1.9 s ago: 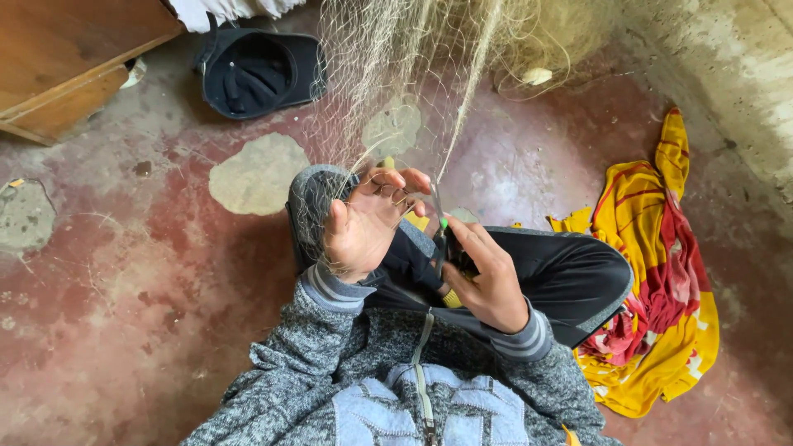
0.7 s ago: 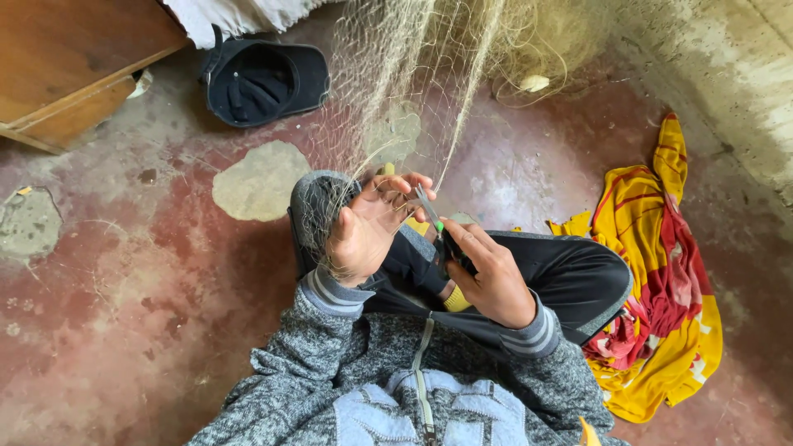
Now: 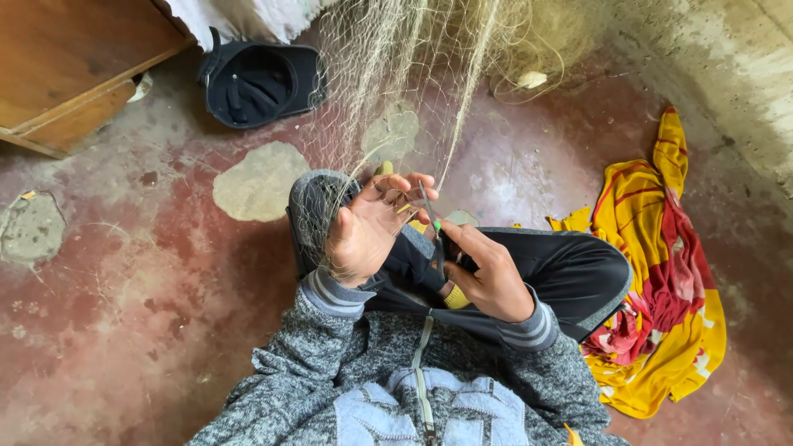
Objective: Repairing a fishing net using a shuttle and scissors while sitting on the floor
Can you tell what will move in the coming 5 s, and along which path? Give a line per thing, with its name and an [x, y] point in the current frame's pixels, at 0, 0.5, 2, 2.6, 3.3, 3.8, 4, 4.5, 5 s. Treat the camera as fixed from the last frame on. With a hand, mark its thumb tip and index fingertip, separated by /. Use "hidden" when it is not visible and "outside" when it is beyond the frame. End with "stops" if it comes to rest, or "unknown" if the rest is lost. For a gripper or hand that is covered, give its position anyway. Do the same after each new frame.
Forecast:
black-handled scissors: [437, 229] [473, 233] [463, 215] [477, 198] stops
yellow netting shuttle: [574, 436] [574, 436] [574, 436] [574, 436] [574, 436] hidden hidden hidden [477, 143]
left hand: [339, 214]/[405, 185] [335, 207]/[402, 182] [340, 210]/[404, 186] [328, 199]/[397, 179] [329, 189]/[397, 171] [329, 182]/[391, 168] [329, 179]/[393, 165] [326, 183]/[388, 170] [381, 196]/[395, 179]
right hand: [437, 264]/[439, 221] [465, 265]/[472, 217] [473, 249]/[467, 211] [492, 207]/[491, 198] [534, 204]/[541, 177] outside outside [549, 435]/[532, 408] [475, 151]/[469, 149]

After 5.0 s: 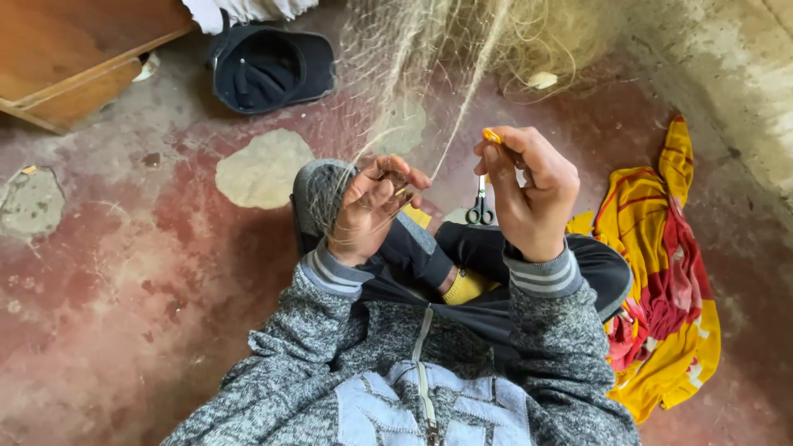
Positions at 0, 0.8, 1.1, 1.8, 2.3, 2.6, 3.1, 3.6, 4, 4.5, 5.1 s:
yellow netting shuttle: [492, 136] [460, 151] [480, 143] [563, 140] [576, 189] [483, 181] [461, 183] [454, 179] [441, 181] [470, 177] [481, 196]
pale fishing net: [415, 77] [406, 78] [411, 79] [412, 84] [405, 88] [409, 86] [403, 88] [406, 90] [406, 91] [406, 92] [441, 86]
left hand: [389, 185]/[404, 169] [396, 186]/[397, 163] [394, 178]/[391, 167] [396, 178]/[395, 168] [402, 185]/[398, 173] [410, 190]/[402, 177] [387, 201]/[403, 174] [383, 191]/[395, 173] [383, 179]/[394, 172] [370, 184]/[388, 160] [411, 211]/[428, 164]
right hand: [490, 144]/[484, 142] [460, 159]/[457, 153] [480, 151]/[475, 145] [576, 139]/[580, 131] [592, 185]/[583, 178] [456, 193]/[460, 167] [419, 181]/[414, 181] [413, 176]/[410, 180] [413, 176]/[410, 175] [444, 166]/[437, 171] [453, 184]/[443, 182]

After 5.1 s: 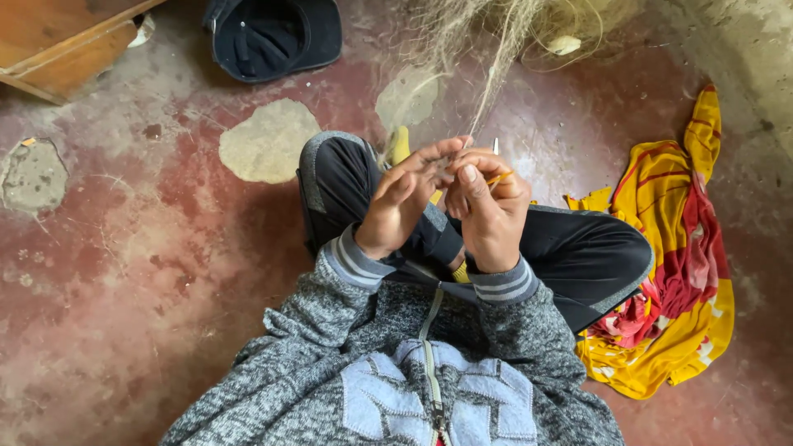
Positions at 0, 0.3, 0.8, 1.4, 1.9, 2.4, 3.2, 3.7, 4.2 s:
yellow netting shuttle: [498, 180] [512, 189] [505, 189] [506, 175] [529, 173] [526, 175] [536, 129] [599, 130] [526, 145]
pale fishing net: [458, 56] [455, 60] [449, 58] [450, 64] [447, 65] [445, 68] stops
left hand: [423, 195]/[442, 144] [430, 167]/[440, 163] [442, 167]/[413, 176] [440, 171]/[421, 171] [439, 171]/[424, 166] [424, 168]/[412, 167] [449, 192]/[434, 181] [429, 182]/[418, 174] [434, 182]/[421, 174]
right hand: [469, 166]/[457, 164] [486, 168]/[475, 171] [479, 167]/[471, 167] [490, 159]/[479, 160] [520, 149]/[513, 148] [515, 155]/[506, 154] [531, 106]/[514, 103] [610, 99]/[591, 95] [538, 142]/[526, 139]

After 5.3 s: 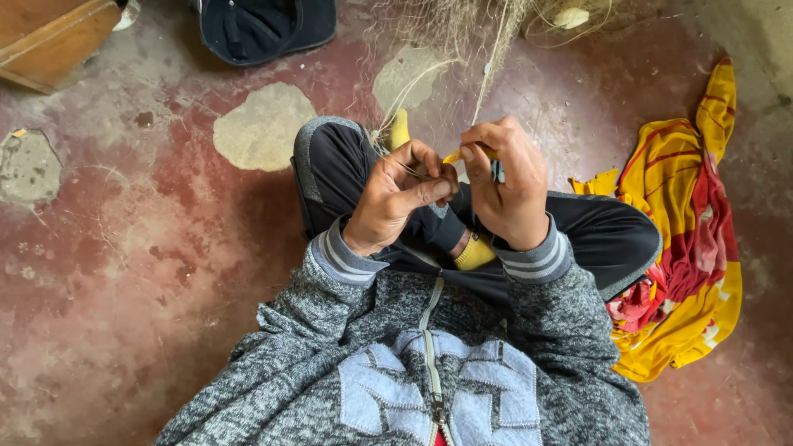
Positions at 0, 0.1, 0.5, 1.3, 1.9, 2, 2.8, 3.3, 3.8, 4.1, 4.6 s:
yellow netting shuttle: [468, 154] [456, 156] [390, 268] [458, 163] [476, 217] [490, 260] [494, 194] [472, 219] [477, 220] [470, 224] [466, 227]
left hand: [450, 186]/[435, 173] [449, 186]/[433, 173] [445, 173]/[427, 168] [450, 173]/[431, 169] [445, 173]/[426, 171] [445, 173]/[426, 172] [448, 173]/[428, 175] [441, 165]/[422, 167] [437, 167]/[421, 166] [438, 167]/[424, 163] [440, 166]/[425, 160]
right hand: [468, 144]/[462, 137] [458, 156]/[451, 139] [393, 253]/[394, 265] [464, 166]/[469, 131] [473, 217]/[447, 235] [490, 257]/[471, 262] [474, 188]/[468, 186] [456, 213]/[443, 208] [462, 216]/[448, 211] [456, 220]/[441, 215] [460, 226]/[439, 216]

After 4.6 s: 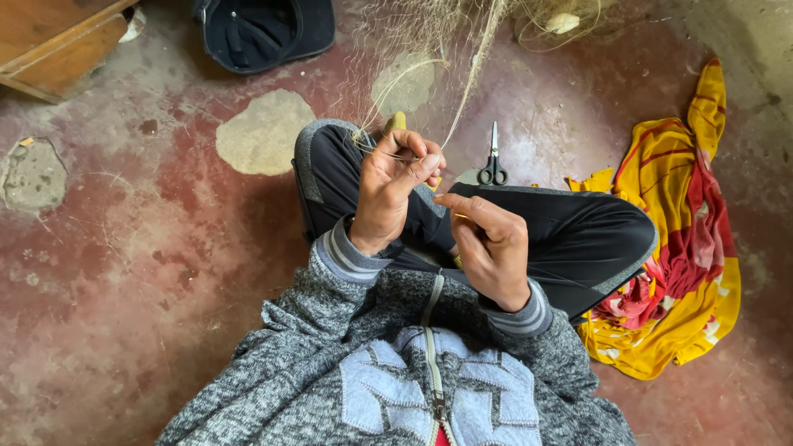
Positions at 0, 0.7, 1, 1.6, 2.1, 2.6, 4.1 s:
yellow netting shuttle: [461, 216] [487, 193] [501, 144] [499, 128] [521, 163] [411, 234] [484, 177]
left hand: [435, 157]/[421, 152] [426, 157]/[432, 138] [421, 157]/[434, 147] [427, 158]/[431, 152] [422, 150]/[430, 142] [418, 150]/[422, 166] [422, 162]/[419, 157]
right hand: [455, 215]/[435, 205] [478, 190]/[461, 178] [493, 141]/[477, 135] [490, 117]/[477, 112] [498, 154]/[493, 153] [426, 233]/[413, 246] [490, 179]/[484, 175]

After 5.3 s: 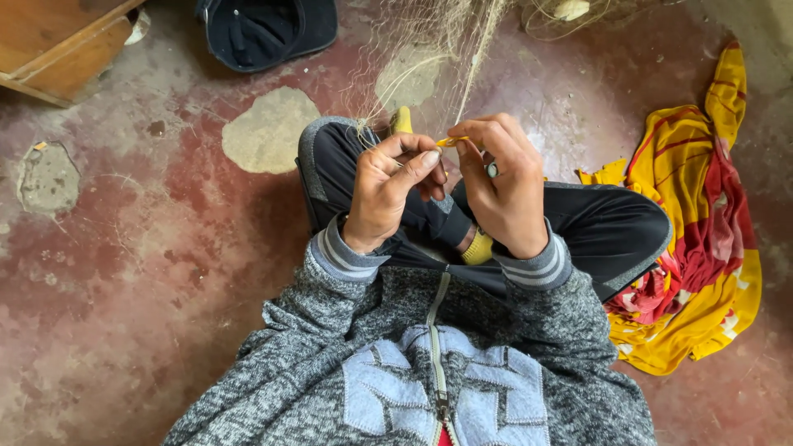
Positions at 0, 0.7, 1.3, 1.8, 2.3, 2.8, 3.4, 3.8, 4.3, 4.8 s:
yellow netting shuttle: [452, 141] [428, 157] [466, 147] [482, 172] [445, 206] [458, 146] [477, 157] [456, 146] [458, 143] [524, 211]
left hand: [436, 153]/[440, 151] [436, 156]/[440, 151] [441, 144]/[445, 141] [438, 141]/[442, 138] [441, 138]/[442, 135] [445, 147]/[449, 145] [445, 150]/[448, 149] [448, 151]/[449, 148] [452, 154]/[453, 151] [444, 149]/[447, 150]
right hand: [462, 138]/[451, 134] [413, 182]/[407, 185] [473, 151]/[468, 133] [471, 168]/[455, 168] [451, 199]/[443, 197] [461, 143]/[458, 140] [459, 149]/[456, 149] [456, 145]/[453, 144] [464, 144]/[452, 127] [517, 228]/[517, 231]

